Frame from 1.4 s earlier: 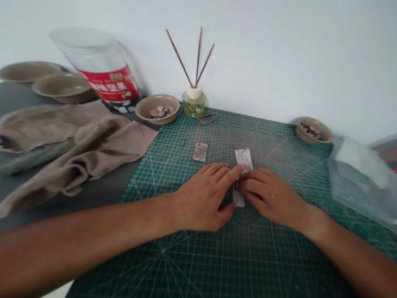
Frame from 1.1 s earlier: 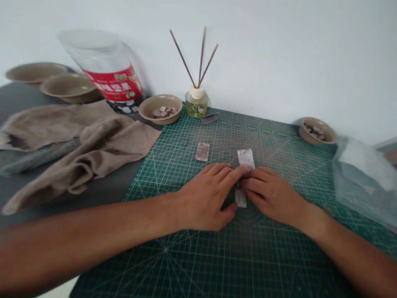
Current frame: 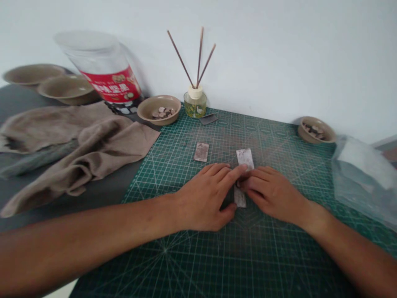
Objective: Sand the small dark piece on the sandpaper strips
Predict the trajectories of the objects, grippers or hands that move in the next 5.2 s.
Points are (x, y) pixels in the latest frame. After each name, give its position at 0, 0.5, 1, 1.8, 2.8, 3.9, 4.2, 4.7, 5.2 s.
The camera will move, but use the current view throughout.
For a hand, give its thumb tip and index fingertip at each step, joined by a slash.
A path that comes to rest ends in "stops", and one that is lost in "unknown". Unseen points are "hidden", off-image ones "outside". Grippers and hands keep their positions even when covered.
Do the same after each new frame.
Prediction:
small dark sanding piece: (239, 184) (245, 195) (252, 185) (248, 197) (262, 172) (261, 163) (253, 171) (265, 205) (254, 201)
narrow pale gray strip: (240, 195) (240, 195) (242, 189) hidden (240, 193) (221, 150) stops
wide pale gray mottled strip: (245, 160) (245, 160) (245, 160) (245, 160) (245, 160) (254, 177) (263, 209) (255, 208) (249, 197)
left hand: (234, 206)/(246, 168) (235, 206)/(247, 169) (251, 204)/(251, 176) (245, 206)/(265, 194) (244, 209)/(252, 181) (246, 203)/(256, 186) (255, 240)/(262, 229) (251, 230)/(249, 195) (245, 216)/(254, 181)
right hand: (248, 194)/(245, 197) (249, 200)/(246, 203) (260, 186)/(262, 191) (259, 200)/(255, 195) (265, 174)/(263, 165) (255, 163)/(247, 155) (247, 173)/(238, 165) (261, 205)/(253, 203) (253, 209)/(245, 201)

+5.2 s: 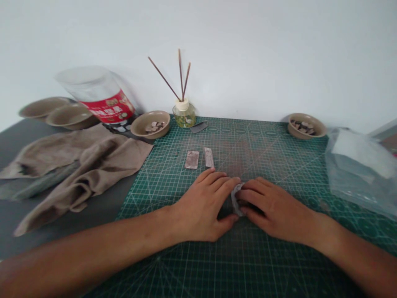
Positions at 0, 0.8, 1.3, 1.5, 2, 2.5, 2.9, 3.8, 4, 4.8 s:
small dark sanding piece: (244, 203) (245, 186) (237, 222) (245, 187) (245, 190) (253, 173) hidden hidden hidden (251, 196)
wide pale gray mottled strip: (238, 199) (241, 184) (230, 217) (240, 184) (239, 189) (245, 172) (227, 223) (225, 239) (242, 181) (235, 200)
left hand: (235, 219)/(241, 183) (218, 187)/(222, 166) (218, 187)/(222, 167) (218, 187)/(224, 169) (219, 185)/(224, 171) (219, 186)/(225, 170) (218, 184)/(224, 170) (218, 184)/(224, 170) (218, 184)/(223, 170) (235, 219)/(237, 176)
right hand: (243, 211)/(235, 204) (243, 210)/(230, 194) (239, 231)/(224, 215) (245, 197)/(236, 186) (243, 203)/(232, 193) (249, 183)/(240, 176) (238, 228)/(227, 218) (237, 238)/(227, 225) (249, 189)/(241, 181) (240, 202)/(234, 193)

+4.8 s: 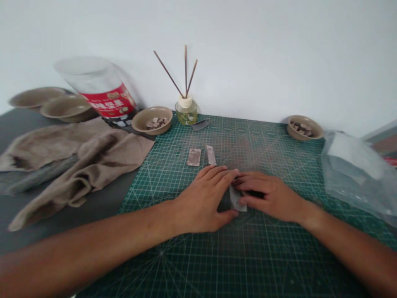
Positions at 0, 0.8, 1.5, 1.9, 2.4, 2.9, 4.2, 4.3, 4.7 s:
small dark sanding piece: (252, 194) (265, 152) (251, 196) (249, 196) (231, 195) hidden (235, 187) (238, 192) (239, 197)
wide pale gray mottled strip: (238, 197) (224, 159) (237, 191) (235, 192) stops
left hand: (235, 216)/(239, 174) (207, 150)/(233, 157) (238, 212)/(239, 177) (235, 208)/(236, 181) (229, 205)/(233, 183) (228, 207)/(232, 181) stops
right hand: (241, 199)/(235, 190) (271, 150)/(263, 150) (239, 199)/(238, 192) (237, 200)/(231, 188) (237, 200)/(230, 201) (236, 206)/(230, 205) (245, 197)/(237, 198) (245, 200)/(238, 202) (244, 202)/(238, 204)

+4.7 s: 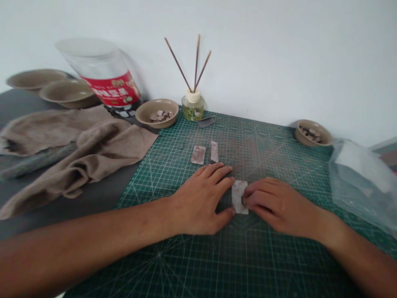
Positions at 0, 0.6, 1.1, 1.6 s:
small dark sanding piece: (244, 199) (238, 189) (245, 198) (239, 206)

